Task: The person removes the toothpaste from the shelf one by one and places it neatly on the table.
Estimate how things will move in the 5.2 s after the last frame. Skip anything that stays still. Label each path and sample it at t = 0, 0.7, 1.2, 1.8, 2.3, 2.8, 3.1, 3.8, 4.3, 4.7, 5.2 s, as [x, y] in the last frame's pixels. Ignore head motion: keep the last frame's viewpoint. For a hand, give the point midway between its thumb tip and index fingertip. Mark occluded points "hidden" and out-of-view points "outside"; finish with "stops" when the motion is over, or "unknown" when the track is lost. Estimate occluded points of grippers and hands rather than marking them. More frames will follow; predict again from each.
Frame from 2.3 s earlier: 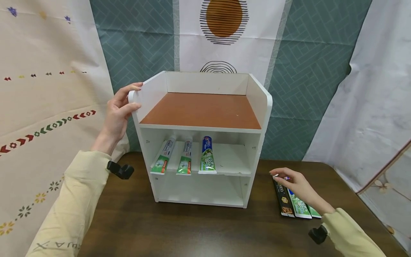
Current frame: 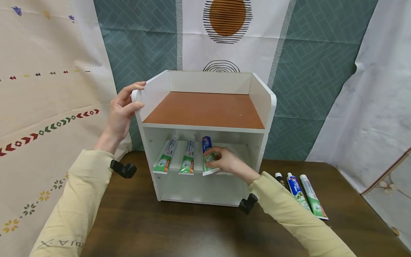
blue and green toothpaste tube: [209, 155] [213, 159] [215, 179] [250, 198] [286, 201] [314, 202] [319, 195] [324, 182] [325, 186] [326, 189] [328, 193]
right hand: [202, 161] [214, 165] [228, 184] [264, 198] [300, 200] [327, 202] [330, 198] [325, 188] unknown

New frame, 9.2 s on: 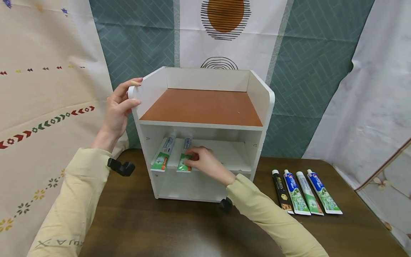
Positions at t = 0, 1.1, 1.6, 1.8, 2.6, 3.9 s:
white and green toothpaste tube: [186, 153] [192, 155] [200, 164] [207, 173] [249, 199] [301, 187]
right hand: [181, 159] [187, 160] [205, 169] [213, 177] [261, 200] [313, 194]

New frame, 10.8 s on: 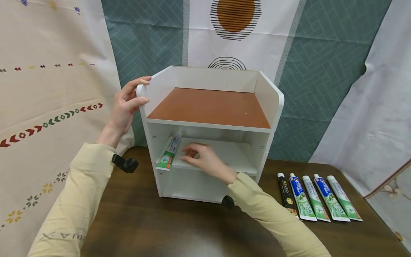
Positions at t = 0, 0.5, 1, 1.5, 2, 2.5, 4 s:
white and green toothpaste tube: [169, 152] [169, 152] [166, 151] [167, 152] [179, 153] [192, 158] [263, 202]
right hand: [180, 156] [164, 158] [158, 159] [160, 159] [177, 158] [199, 164] [278, 202]

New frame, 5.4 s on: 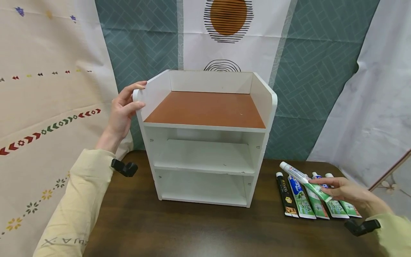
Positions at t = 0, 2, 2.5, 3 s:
white and green toothpaste tube: [306, 182] hidden hidden [357, 196]

